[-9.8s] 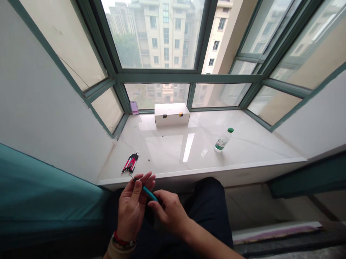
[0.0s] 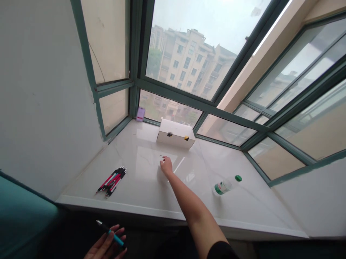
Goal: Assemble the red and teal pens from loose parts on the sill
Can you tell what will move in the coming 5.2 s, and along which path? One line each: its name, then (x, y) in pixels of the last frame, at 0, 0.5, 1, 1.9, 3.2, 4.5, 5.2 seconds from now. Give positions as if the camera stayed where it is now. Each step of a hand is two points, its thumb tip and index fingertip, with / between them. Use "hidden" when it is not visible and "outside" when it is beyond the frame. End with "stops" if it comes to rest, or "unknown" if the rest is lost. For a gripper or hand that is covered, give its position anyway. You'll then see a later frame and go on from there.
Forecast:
teal pen: hidden hidden (111, 245) (118, 234) outside outside outside
small silver pen cap: (161, 155) hidden hidden outside outside outside outside
right hand: (162, 162)/(163, 158) (162, 157)/(160, 158) (163, 163)/(160, 161) outside/(154, 251) outside outside outside

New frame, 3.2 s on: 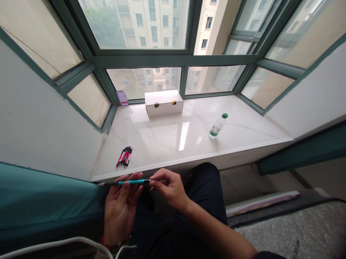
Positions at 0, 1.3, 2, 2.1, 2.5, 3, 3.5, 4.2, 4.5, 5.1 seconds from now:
teal pen: (126, 183) (136, 192) (130, 200) (128, 204) (130, 206) (134, 198) (137, 192) (143, 191) (128, 166) (115, 154)
small silver pen cap: (150, 181) (158, 189) (154, 196) (154, 200) (155, 202) (159, 195) hidden hidden hidden hidden
left hand: (130, 182)/(127, 177) (141, 192)/(139, 186) (135, 201)/(133, 192) (135, 202)/(133, 193) (137, 203)/(135, 194) (139, 197)/(137, 191) (142, 192)/(141, 188) (144, 183)/(149, 181) (134, 165)/(134, 165) (120, 154)/(116, 156)
right hand: (151, 184)/(152, 180) (160, 186)/(161, 195) (156, 200)/(155, 197) (156, 201)/(154, 200) (155, 204)/(156, 200) (161, 191)/(159, 197) (159, 194)/(162, 202) (162, 199)/(155, 199) (169, 153)/(171, 149) (174, 151)/(175, 144)

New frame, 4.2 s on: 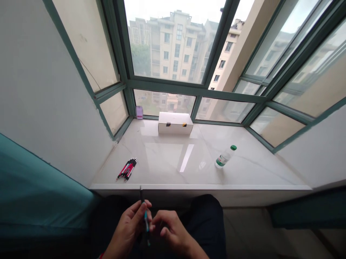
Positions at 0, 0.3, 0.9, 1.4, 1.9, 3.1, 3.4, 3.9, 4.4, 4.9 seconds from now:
teal pen: (145, 214) (133, 182) (120, 165) (125, 165) hidden (121, 169) stops
red pen: hidden hidden hidden hidden (131, 166) (147, 200) (144, 209) (145, 211) (147, 211) (150, 209)
small silver pen cap: hidden hidden hidden hidden hidden (169, 196) (164, 208) hidden hidden hidden
left hand: (146, 204)/(150, 204) (138, 182)/(136, 181) (124, 165)/(119, 166) (129, 165)/(125, 164) (134, 170)/(131, 170) (153, 203)/(150, 197) (148, 212)/(147, 206) (149, 213)/(148, 210) (152, 214)/(150, 210) (156, 213)/(153, 209)
right hand: (162, 230)/(152, 227) (173, 175)/(175, 171) (177, 173)/(179, 166) (177, 173)/(180, 166) (177, 174)/(180, 166) (171, 191)/(168, 206) (166, 203)/(167, 218) (166, 208)/(166, 222) (167, 207)/(166, 215) (171, 203)/(172, 212)

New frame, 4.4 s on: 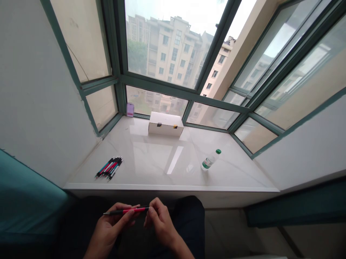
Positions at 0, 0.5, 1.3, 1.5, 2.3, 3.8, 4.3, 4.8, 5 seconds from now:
red pen: (129, 211) (132, 209) (139, 204) (139, 202) (141, 171) (146, 167) (146, 169) stops
small silver pen cap: hidden hidden (159, 202) (160, 199) (169, 168) (161, 145) stops
left hand: (134, 214)/(132, 210) (138, 213)/(135, 209) (144, 208)/(142, 204) (142, 204)/(140, 202) (144, 167)/(141, 174) (146, 166)/(147, 167) (144, 169)/(146, 168) stops
right hand: (150, 207)/(149, 215) (155, 203)/(155, 212) (161, 198)/(158, 210) (162, 197)/(160, 203) (169, 170)/(168, 170) (155, 170)/(153, 170) (155, 170)/(153, 173) stops

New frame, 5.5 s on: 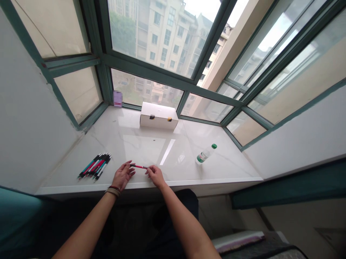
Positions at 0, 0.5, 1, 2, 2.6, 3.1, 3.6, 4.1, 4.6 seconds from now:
red pen: (139, 166) (142, 166) (150, 168) (154, 167) stops
left hand: (131, 164)/(131, 162) (133, 165)/(133, 166) (142, 171)/(143, 170) (144, 171)/(142, 179) (145, 171)/(144, 174) (144, 170)/(145, 173) (145, 167)/(141, 177) (147, 171)/(144, 172) (145, 168)/(143, 177)
right hand: (148, 168)/(147, 170) (151, 166)/(150, 169) (155, 163)/(152, 167) (150, 168)/(149, 170) stops

